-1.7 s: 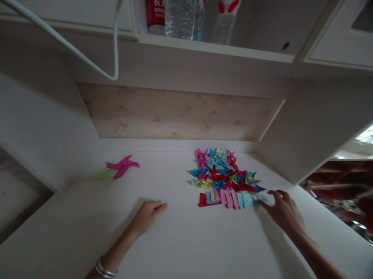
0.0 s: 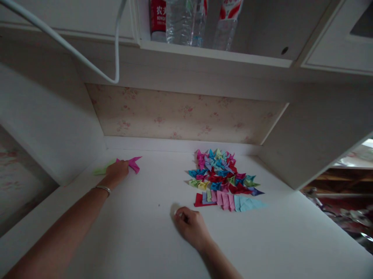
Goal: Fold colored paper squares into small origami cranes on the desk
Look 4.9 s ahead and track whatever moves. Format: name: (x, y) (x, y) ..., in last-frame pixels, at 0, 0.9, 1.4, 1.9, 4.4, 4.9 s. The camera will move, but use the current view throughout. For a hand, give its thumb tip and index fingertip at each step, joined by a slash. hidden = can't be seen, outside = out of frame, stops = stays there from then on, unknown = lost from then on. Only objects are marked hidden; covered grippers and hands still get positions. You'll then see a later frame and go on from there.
magenta paper pinwheel: (131, 164) (190, 235) (213, 248) (213, 245) (203, 243) (203, 243)
light green paper pinwheel: (102, 170) (102, 170) (102, 170) (102, 170) (111, 169) (123, 176)
left hand: (126, 166)/(127, 167) (180, 243)/(189, 237) outside/(215, 253) (208, 268)/(214, 250) (162, 200)/(164, 208) (164, 197)/(159, 210)
right hand: (177, 216)/(176, 218) (242, 234)/(241, 232) (235, 233)/(234, 232) (232, 230)/(231, 231) (126, 171)/(127, 171) (137, 176)/(138, 174)

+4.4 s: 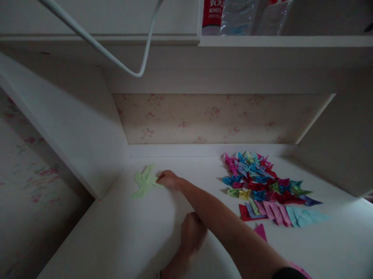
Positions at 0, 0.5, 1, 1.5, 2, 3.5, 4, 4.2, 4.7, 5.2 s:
light green paper pinwheel: (146, 181) (160, 189) (170, 181) (259, 199) (314, 277) (305, 273) stops
left hand: (206, 215)/(208, 224) (208, 212)/(205, 227) (211, 213)/(205, 229) (214, 217)/(206, 232) (240, 247)/(232, 264) (226, 230)/(227, 237) (208, 214)/(206, 216) (208, 213)/(206, 213) (192, 198)/(201, 209) (199, 203)/(205, 217)
right hand: (157, 182)/(158, 181) (171, 186)/(171, 185) (179, 182)/(178, 182) (274, 201)/(267, 201) (331, 265)/(321, 267) outside (178, 277)/outside (188, 251)/(201, 272) (186, 215)/(186, 238) (195, 217)/(185, 215)

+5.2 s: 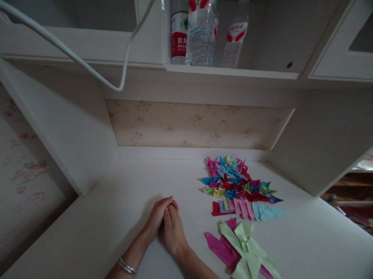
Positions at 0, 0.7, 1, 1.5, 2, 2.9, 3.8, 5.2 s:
left hand: (172, 197)/(177, 209) (181, 219)/(183, 222) stops
right hand: (167, 208)/(160, 207) (150, 236)/(151, 215) stops

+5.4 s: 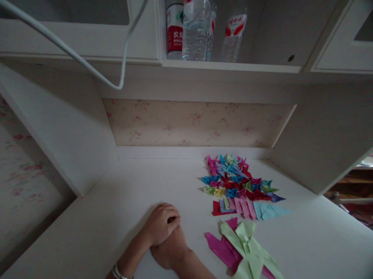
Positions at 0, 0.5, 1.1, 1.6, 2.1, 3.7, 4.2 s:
magenta paper pinwheel: (227, 250) (227, 250) (227, 250) (227, 250) (227, 250) (227, 250) (234, 257)
light green paper pinwheel: (247, 249) (247, 249) (247, 249) (247, 249) (247, 249) (247, 249) (263, 238)
left hand: (180, 219)/(181, 224) (180, 218)/(181, 224) (181, 216)/(182, 223) (181, 215)/(181, 224) (180, 215)/(181, 223) (180, 215)/(181, 223) (215, 245)/(217, 248)
right hand: (151, 237)/(151, 215) (152, 235)/(151, 217) (153, 217)/(150, 204) (145, 214)/(144, 205) (155, 225)/(156, 215) (150, 236)/(151, 223) (222, 232)/(218, 239)

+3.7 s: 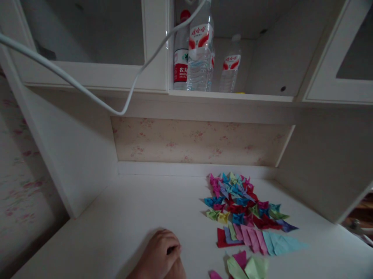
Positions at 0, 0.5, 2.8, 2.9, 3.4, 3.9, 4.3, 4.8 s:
magenta paper pinwheel: (236, 263) outside (117, 194) stops
light green paper pinwheel: (249, 269) (265, 275) (137, 188) (134, 190) stops
light blue paper airplane: (288, 244) (288, 244) (288, 244) (288, 244) (273, 247) (269, 258) (236, 272) outside
stack of pink and blue paper airplanes: (256, 239) (256, 239) (256, 239) (256, 239) (251, 239) (247, 251) (218, 266) (179, 270)
red and purple paper airplanes: (225, 237) (225, 237) (225, 237) (225, 237) (236, 242) (232, 264) (207, 278) (164, 272)
left hand: (181, 246)/(182, 257) outside (142, 201)/(140, 190) (159, 210)/(161, 199) (233, 251)/(237, 240) (227, 264)/(237, 270) (196, 273)/outside (169, 236)/(175, 236)
right hand: (146, 273)/(148, 254) (230, 272)/outside (286, 276)/(281, 274) (285, 272)/(279, 267) (279, 256)/(270, 239) (266, 265)/(256, 238) outside/(224, 251) outside/(191, 268)

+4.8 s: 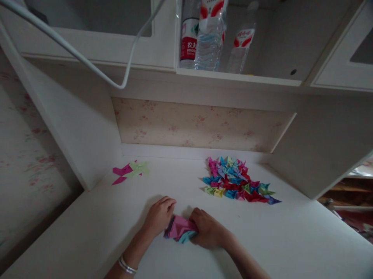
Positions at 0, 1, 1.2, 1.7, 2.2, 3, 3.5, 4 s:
light blue paper airplane: (188, 236) (204, 204) (205, 204) (205, 203) (208, 202) (191, 206) (191, 205) hidden
stack of pink and blue paper airplanes: (181, 227) (197, 192) (197, 190) (196, 191) (202, 189) (181, 195) (180, 195) (177, 197)
red and purple paper airplanes: (169, 229) (183, 229) (183, 227) (181, 226) (180, 214) (177, 222) (175, 222) (171, 219)
left hand: (173, 204)/(178, 204) (173, 228)/(187, 218) (174, 224)/(186, 217) (173, 228)/(181, 219) (173, 216)/(178, 208) (187, 205)/(190, 205) (186, 205)/(187, 205) (183, 204)/(184, 201)
right hand: (196, 237)/(191, 226) (199, 196)/(199, 198) (201, 195)/(201, 197) (201, 195)/(201, 196) (205, 193)/(205, 192) (190, 198)/(186, 200) (189, 199)/(185, 200) unknown

